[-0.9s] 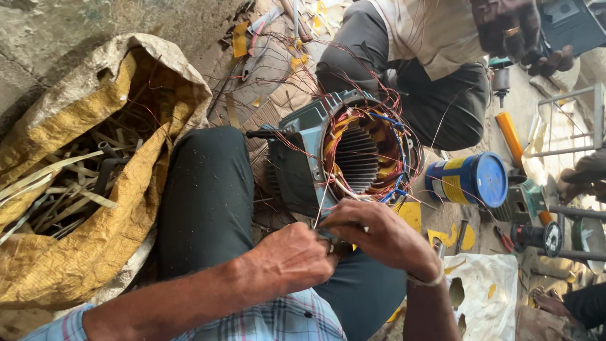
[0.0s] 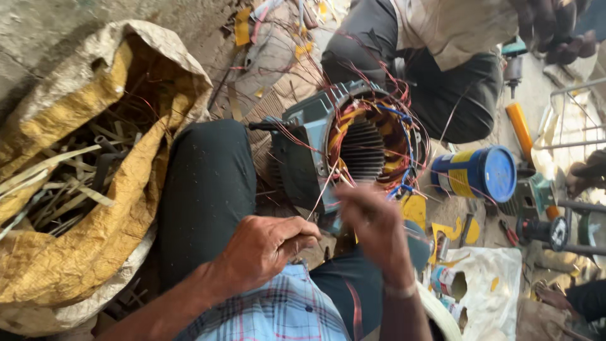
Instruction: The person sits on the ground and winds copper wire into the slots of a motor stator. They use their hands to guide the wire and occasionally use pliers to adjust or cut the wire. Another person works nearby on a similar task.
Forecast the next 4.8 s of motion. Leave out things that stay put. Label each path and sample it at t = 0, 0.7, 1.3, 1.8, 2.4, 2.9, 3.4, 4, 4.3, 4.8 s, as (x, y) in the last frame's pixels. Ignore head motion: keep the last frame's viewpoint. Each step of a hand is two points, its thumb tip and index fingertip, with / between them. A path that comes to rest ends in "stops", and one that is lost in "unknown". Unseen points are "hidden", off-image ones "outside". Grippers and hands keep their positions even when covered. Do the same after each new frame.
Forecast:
copper lead wire strand: (314, 208) (312, 204) (299, 189) (302, 194) (351, 213) (323, 211) (317, 209) (308, 194) (302, 197) (315, 202)
flat gray scraper blade: hidden (343, 177) (359, 178) (371, 178) (375, 173) (331, 231) (328, 223) (363, 179) (304, 224) (336, 192)
left hand: (313, 244)/(316, 234) (305, 227)/(309, 223) (260, 198)/(272, 201) (287, 221)/(293, 220) (349, 264)/(349, 261) (321, 269)/(318, 252) (315, 252)/(312, 243) (283, 202)/(294, 206) (278, 215)/(290, 217) (297, 224)/(295, 210)
right hand: (344, 211)/(339, 200) (338, 183)/(334, 171) (316, 217)/(313, 202) (369, 182)/(365, 169) (375, 178)/(372, 167) (340, 229)/(331, 219) (341, 217)/(334, 212) (359, 185)/(358, 173) (315, 227)/(310, 210) (337, 202)/(332, 192)

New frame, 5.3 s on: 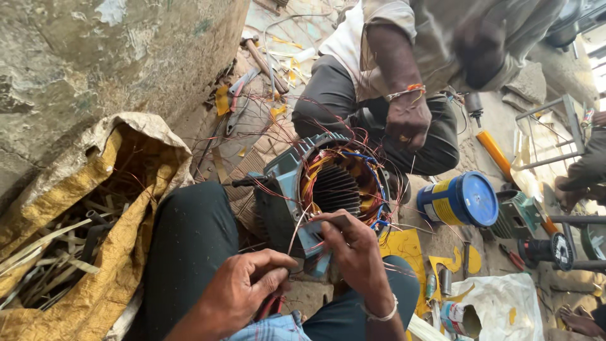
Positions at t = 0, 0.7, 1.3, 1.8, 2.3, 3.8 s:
copper lead wire strand: (293, 240) (274, 219) (329, 252) (313, 253) (297, 252) (303, 242)
flat gray scraper blade: (327, 220) (357, 219) (355, 215) (319, 264) (310, 279) (315, 267)
left hand: (285, 274)/(294, 265) (250, 221)/(265, 198) (363, 308)/(370, 307) (328, 309)/(328, 307) (312, 307)/(310, 295) (314, 225)/(332, 206)
right hand: (330, 228)/(321, 224) (356, 220)/(348, 212) (344, 216)/(342, 207) (327, 245)/(323, 244) (326, 272)/(319, 265) (315, 275)/(313, 261)

